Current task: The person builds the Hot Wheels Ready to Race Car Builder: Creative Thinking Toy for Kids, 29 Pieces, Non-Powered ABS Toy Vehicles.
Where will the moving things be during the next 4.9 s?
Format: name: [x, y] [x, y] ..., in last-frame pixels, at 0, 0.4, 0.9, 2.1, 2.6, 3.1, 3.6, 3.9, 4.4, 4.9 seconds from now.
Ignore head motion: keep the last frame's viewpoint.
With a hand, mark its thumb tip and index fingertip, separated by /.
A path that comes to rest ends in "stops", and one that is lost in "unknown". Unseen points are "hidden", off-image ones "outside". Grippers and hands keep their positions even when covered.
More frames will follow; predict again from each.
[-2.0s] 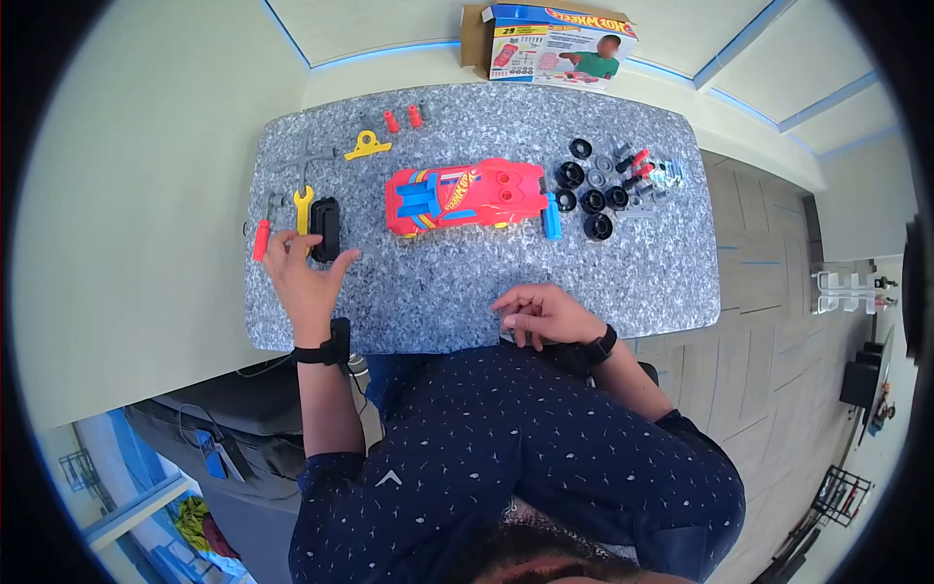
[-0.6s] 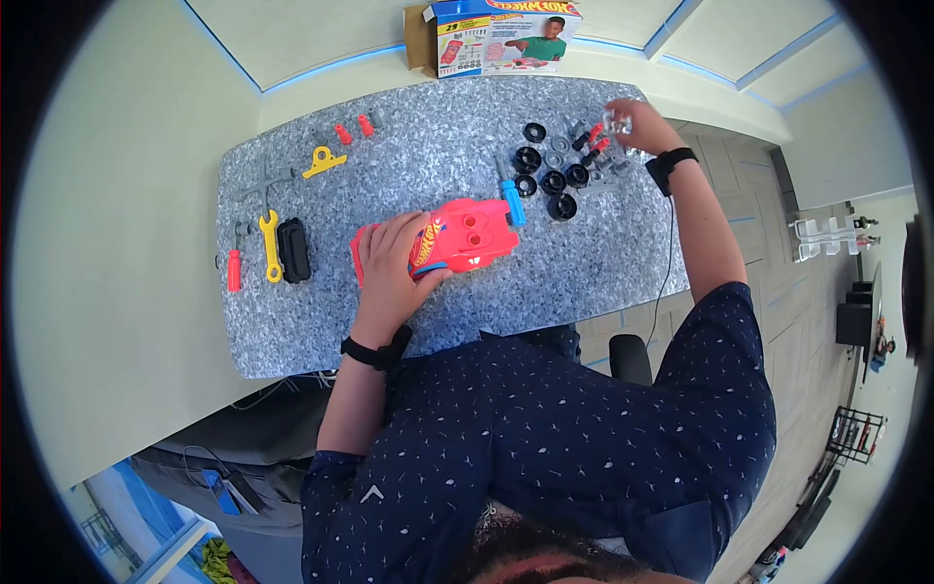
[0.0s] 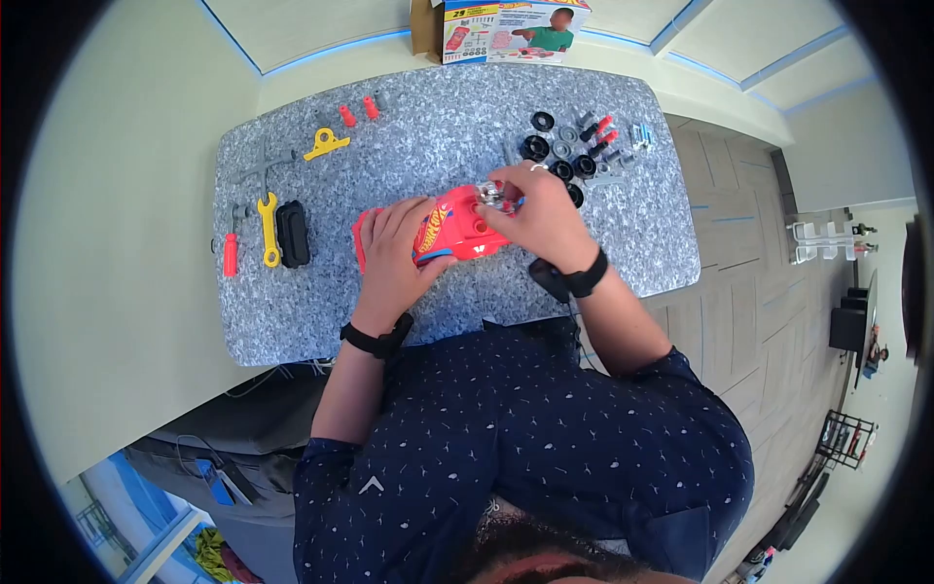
red toy car body: [441, 231] [440, 232] [444, 232] [446, 239] [449, 238] [449, 245] [444, 247] stops
chrome engine piece: [492, 194] [476, 219] [481, 227] [481, 227] [481, 227] [481, 230] [479, 239] stops
blue toy screwdriver: [509, 158] [509, 158] [509, 158] [509, 158] [509, 158] [530, 189] [528, 201] [574, 227] [520, 247] [524, 236]
gray screw: [611, 156] [611, 156] [611, 156] [492, 209] [487, 226] stops
left hand: [454, 260]/[434, 202] [456, 262]/[436, 204] [453, 266]/[436, 207] [455, 273]/[440, 212] [479, 253]/[466, 196] [488, 249]/[489, 204] [490, 262]/[488, 212] [483, 225]/[476, 180] [479, 224]/[478, 208] [481, 224]/[484, 194]
right hand: [485, 213]/[493, 184] [476, 230]/[481, 206] [606, 165]/[614, 146] [492, 211]/[480, 212] [532, 210]/[543, 194] [524, 209]/[522, 187] [527, 224]/[513, 205] [560, 211]/[546, 196] [507, 214]/[484, 195] [486, 224]/[483, 189]

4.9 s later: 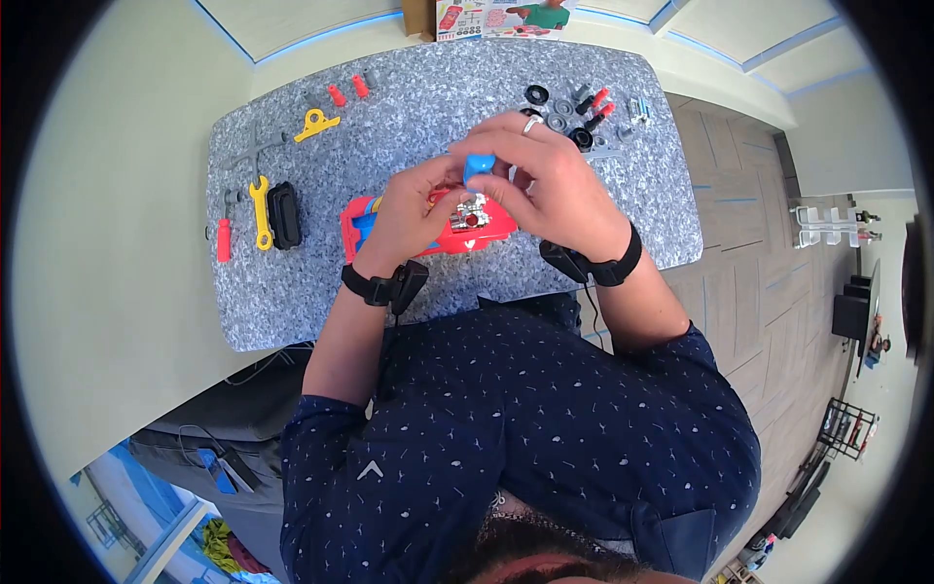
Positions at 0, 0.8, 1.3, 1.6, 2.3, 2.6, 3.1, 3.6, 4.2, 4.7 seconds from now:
blue toy screwdriver: [479, 169] [475, 161] [475, 164] [479, 166] [649, 133] [621, 97] [585, 129] [517, 194] [553, 177] [494, 183]
gray screw: [581, 92] [581, 92] [581, 92] [581, 92] [581, 92] [581, 92] [581, 81] [459, 187] [476, 216] [473, 217]
left hand: [470, 194]/[472, 163] [462, 191]/[468, 149] [479, 215]/[477, 172] [488, 229]/[482, 181] [484, 229]/[490, 157] [484, 224]/[490, 158] [463, 201]/[481, 155] [456, 203]/[454, 170] [477, 233]/[485, 205] [479, 232]/[475, 203]
right hand: [470, 190]/[465, 153] [456, 187]/[457, 145] [459, 189]/[464, 154] [465, 189]/[472, 154] [632, 130]/[644, 121] [605, 97]/[610, 84] [578, 84]/[582, 78] [476, 212]/[479, 197] [545, 181]/[523, 150] [491, 197]/[465, 167]

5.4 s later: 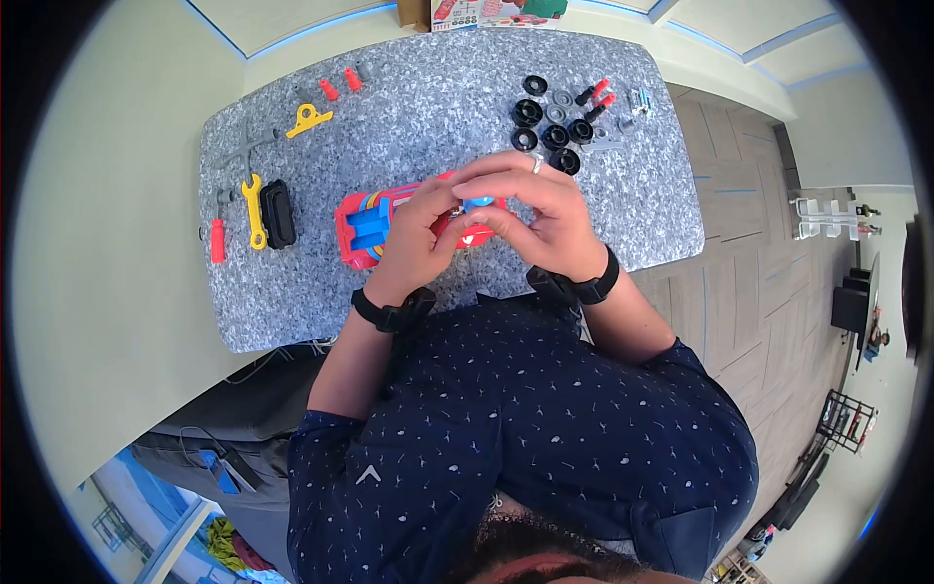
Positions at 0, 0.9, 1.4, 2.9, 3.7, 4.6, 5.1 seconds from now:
red toy car body: [426, 218] [425, 218] [426, 219] [432, 211] [434, 196] [430, 207] [422, 211]
chrome engine piece: hidden [459, 213] [463, 213] [468, 201] [472, 151] [471, 168] [463, 167]
blue toy screwdriver: [479, 201] [486, 193] [479, 199] [586, 169] [567, 218] [536, 193] [555, 185]
black toy wheel: [565, 162] [565, 162] [565, 162] [564, 164] [520, 205] [470, 208] [465, 209]
left hand: [473, 219]/[474, 187] [477, 220]/[468, 153] [473, 220]/[469, 166] [404, 229]/[379, 156] [380, 250]/[380, 203] [367, 251]/[366, 207] [475, 233]/[468, 169]
right hand: [471, 224]/[463, 189] [472, 214]/[480, 179] [464, 226]/[487, 191] [558, 175]/[576, 143] [519, 235]/[535, 206] [508, 203]/[500, 164] [526, 187]/[523, 157]

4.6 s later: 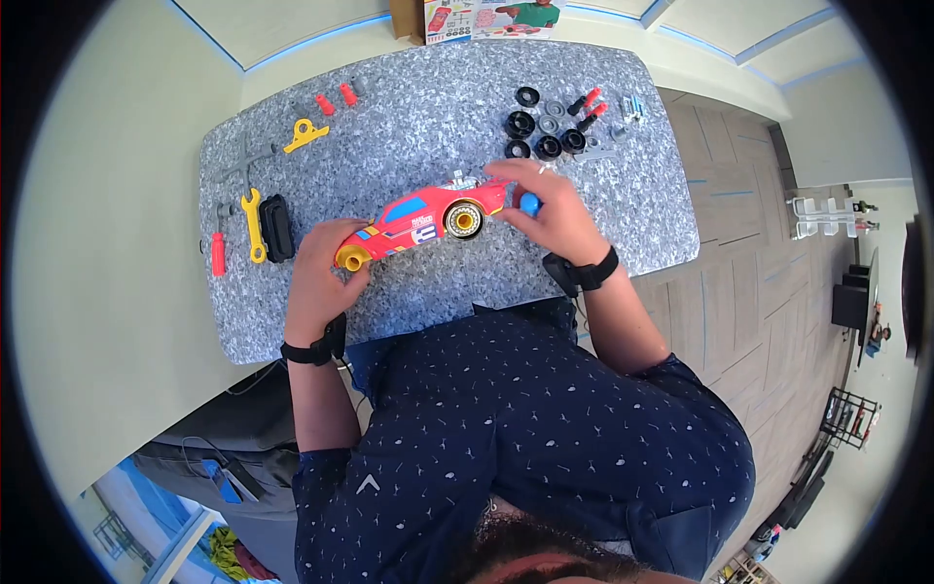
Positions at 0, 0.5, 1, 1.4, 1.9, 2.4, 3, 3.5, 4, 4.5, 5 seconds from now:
blue toy screwdriver: [528, 204] [547, 196] [569, 131] hidden hidden hidden [541, 167] [488, 216] [493, 227] [586, 162] [596, 143]
black rim ring: [517, 150] [517, 150] [517, 150] [517, 150] [517, 150] [513, 153] [504, 173] [453, 223] stops
left hand: [364, 265]/[362, 222] [470, 246]/[461, 183] [466, 244]/[461, 192] [466, 246]/[460, 192] unknown
right hand: [501, 215]/[493, 177] [519, 199]/[515, 169] [549, 130]/[556, 119] [546, 128]/[553, 115] [551, 125]/[559, 111] [507, 170]/[523, 152] [500, 179]/[501, 160] [454, 227]/[454, 207] [457, 233]/[460, 212] [554, 152]/[561, 134] [577, 141]/[583, 117]

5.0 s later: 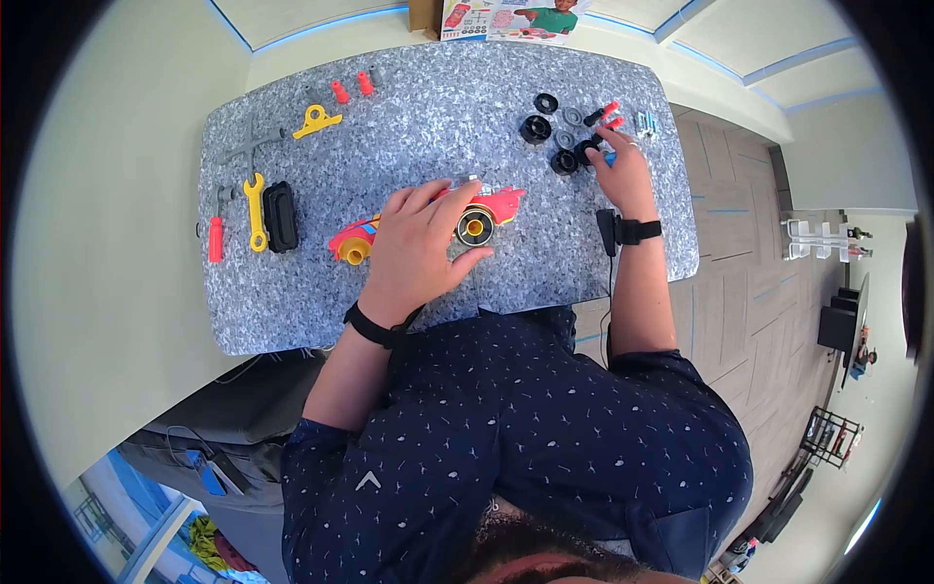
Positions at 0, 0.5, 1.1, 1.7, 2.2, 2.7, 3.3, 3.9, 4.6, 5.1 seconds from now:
blue toy screwdriver: [610, 156] [554, 234] [523, 244] [510, 226] [511, 266] [519, 240] [522, 244] [513, 240] [503, 260] [503, 255]
black screw: [598, 137] [508, 224] [477, 247] hidden hidden hidden hidden hidden hidden hidden
left hand: [488, 253]/[479, 186] [490, 250]/[481, 185] [501, 255]/[478, 188] [478, 235]/[482, 200] [483, 241]/[489, 207] [482, 240]/[487, 203] [481, 238]/[489, 198] [481, 238]/[487, 200] [485, 239]/[482, 199] [476, 238]/[492, 199]
right hand: [591, 152]/[599, 129] [517, 236]/[500, 216] [564, 239]/[521, 237] [496, 255]/[471, 235] [487, 283]/[484, 249] [506, 266]/[480, 242] [492, 265]/[469, 245] [477, 273]/[463, 233] [486, 256]/[469, 221] [489, 251]/[472, 231]

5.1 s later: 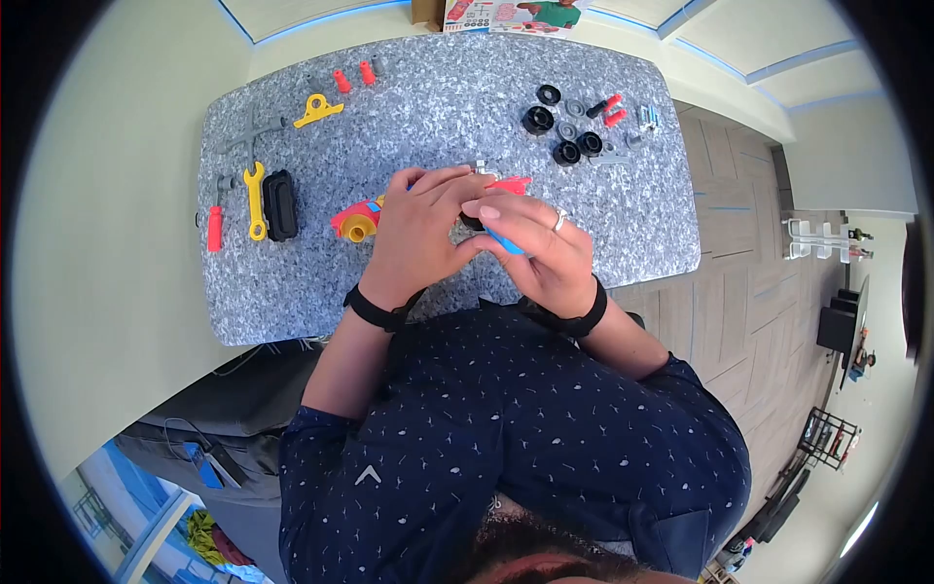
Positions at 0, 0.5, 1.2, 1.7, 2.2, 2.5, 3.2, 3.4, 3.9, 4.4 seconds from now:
red toy car body: [429, 209] [429, 210] [439, 205] [454, 198] [476, 194] [492, 192] [477, 193] [479, 192] [480, 195] [488, 191]
blue toy screwdriver: [505, 241] [610, 203] [537, 210] [597, 146] [556, 220] [473, 245] [611, 154] [587, 124] [603, 111] [460, 232]
black toy wheel: [471, 218] [480, 212] [478, 211] [495, 206] [525, 197] [544, 192] [527, 184] [530, 183] [532, 186] [538, 186]
black toy wheel: [588, 143] [588, 143] [588, 143] [588, 143] [521, 195] [431, 236] [416, 229] [418, 229] [416, 231] [423, 240]
black rim ring: hidden [480, 213] [478, 212] [495, 207] [526, 199] [545, 194] [527, 184] [531, 183] [533, 186] [540, 187]
black screw: hidden [481, 215] [480, 214] [498, 207] [529, 200] [548, 195] [529, 184] [534, 183] [536, 187] [543, 189]
gray rim ring: [566, 130] [566, 130] [566, 130] [566, 130] [566, 130] [566, 130] [566, 130] [567, 131] [574, 114] [414, 249]
left hand: [478, 226]/[494, 187] [469, 228]/[489, 187] [393, 237]/[396, 182] [404, 228]/[409, 180] [445, 229]/[442, 190] [461, 239]/[452, 193] [445, 239]/[437, 188] [440, 239]/[440, 190] [441, 242]/[442, 190] [456, 243]/[448, 200]
right hand: [491, 238]/[474, 215] [558, 200]/[580, 164] [511, 216]/[506, 186] [588, 158]/[586, 121] [504, 225]/[508, 182] [438, 266]/[443, 235] [591, 146]/[601, 134] [561, 129]/[585, 120] [580, 110]/[581, 103] [439, 238]/[444, 218]

